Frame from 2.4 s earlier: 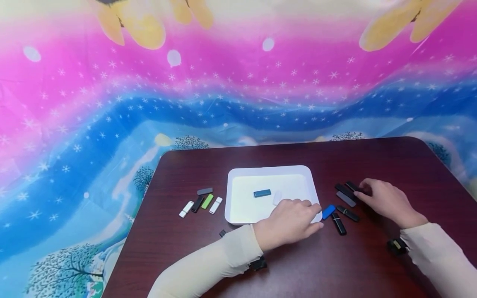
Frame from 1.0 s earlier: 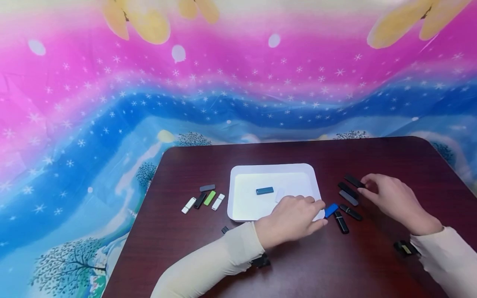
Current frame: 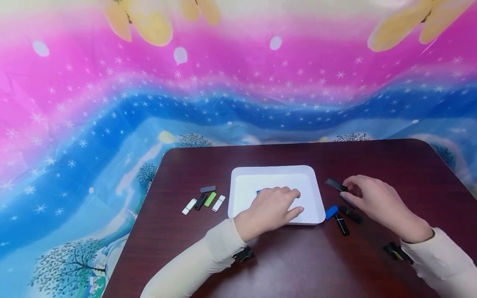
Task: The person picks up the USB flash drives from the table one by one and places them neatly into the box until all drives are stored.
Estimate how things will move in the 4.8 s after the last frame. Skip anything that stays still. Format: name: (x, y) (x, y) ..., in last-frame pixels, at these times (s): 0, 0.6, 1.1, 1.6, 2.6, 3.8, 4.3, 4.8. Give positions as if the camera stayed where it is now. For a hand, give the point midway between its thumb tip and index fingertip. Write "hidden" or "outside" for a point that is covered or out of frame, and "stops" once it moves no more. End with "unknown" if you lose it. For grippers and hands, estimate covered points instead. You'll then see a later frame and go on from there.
black USB flash drive: (336, 185) (325, 188) (317, 190) (304, 194) (292, 209) stops
left hand: (302, 203) (293, 203) (286, 204) (277, 202) (268, 201) (270, 202) (263, 202) (248, 198)
right hand: (347, 194) (335, 195) (327, 197) (315, 198) (302, 210) (299, 199) (296, 200) (287, 204)

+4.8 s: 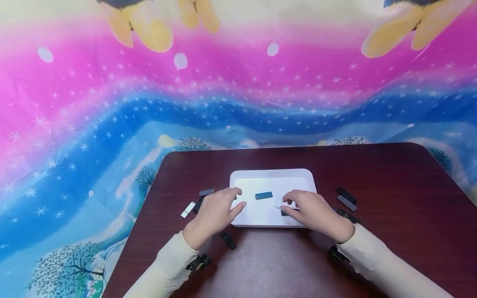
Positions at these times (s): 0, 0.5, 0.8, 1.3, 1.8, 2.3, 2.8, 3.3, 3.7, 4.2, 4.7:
gray USB flash drive: (206, 192) (206, 192) (206, 192) (206, 192) (206, 192) (208, 191) (208, 191) (207, 189) (206, 187) (211, 184) (217, 181)
left hand: (246, 201) (226, 198) (215, 197) (206, 193) (203, 192) (206, 194) (206, 194) (205, 193) (204, 192) (208, 189) (213, 186)
right hand: (285, 207) (276, 209) (268, 209) (262, 209) (256, 207) (254, 207) (251, 207) (248, 206) (248, 206) (252, 205) (258, 205)

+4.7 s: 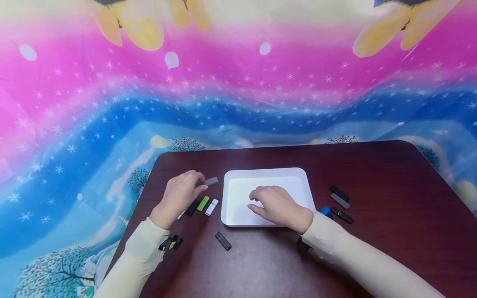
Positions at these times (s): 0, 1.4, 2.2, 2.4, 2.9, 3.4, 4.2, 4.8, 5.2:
gray USB flash drive: (210, 181) (243, 192) (252, 203) (252, 206) stops
left hand: (207, 187) (239, 197) (250, 205) (250, 207) (249, 209) (250, 206) (250, 198) (260, 197) (269, 196)
right hand: (252, 204) (277, 201) (283, 204) (283, 205) (284, 204) (284, 205) (286, 203) (300, 198) (309, 195)

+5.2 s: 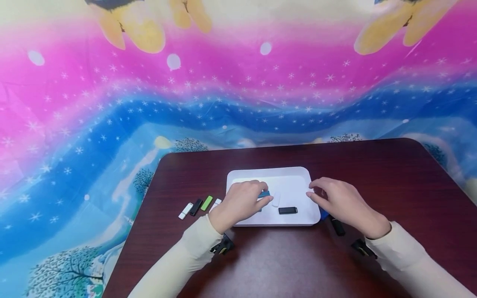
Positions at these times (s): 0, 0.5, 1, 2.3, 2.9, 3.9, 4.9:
black USB flash drive: (342, 191) (342, 191) (342, 191) (341, 191) (339, 189) (336, 183) (316, 188)
left hand: (272, 196) (282, 199) (291, 208) (310, 220) (314, 221) (307, 212) (282, 203)
right hand: (312, 194) (326, 194) (345, 193) (353, 195) (350, 195) (347, 190) (328, 194)

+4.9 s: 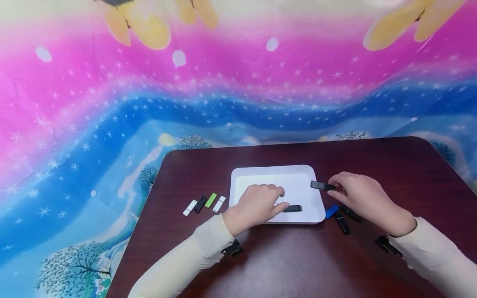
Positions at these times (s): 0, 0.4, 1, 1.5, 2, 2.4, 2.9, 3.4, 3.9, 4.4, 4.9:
black USB flash drive: (322, 186) (309, 189) (295, 195) (291, 200) (296, 203) stops
left hand: (287, 200) (279, 200) (271, 200) (270, 201) (269, 201) (269, 201) (266, 200) (251, 197) (235, 198) (222, 201) (217, 206)
right hand: (333, 192) (319, 195) (305, 199) (301, 200) (296, 195) (295, 196) (292, 199) (289, 201) (278, 203) (272, 207) (263, 211)

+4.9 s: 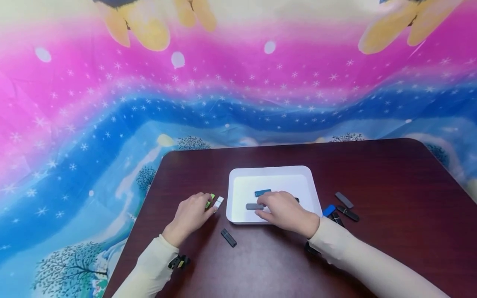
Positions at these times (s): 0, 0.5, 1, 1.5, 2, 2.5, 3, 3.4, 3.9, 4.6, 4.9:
white USB flash drive: (218, 204) (217, 204) (220, 205) (217, 197) (215, 193) (222, 187) (236, 183) (244, 184) (248, 187) (252, 195) (253, 196)
left hand: (215, 206) (217, 211) (217, 209) (215, 203) (214, 198) (221, 192) (233, 188) (242, 188) (246, 190) (249, 193) (249, 193)
right hand: (260, 212) (255, 212) (257, 212) (258, 211) (259, 208) (263, 206) (273, 203) (278, 201) (283, 200) stops

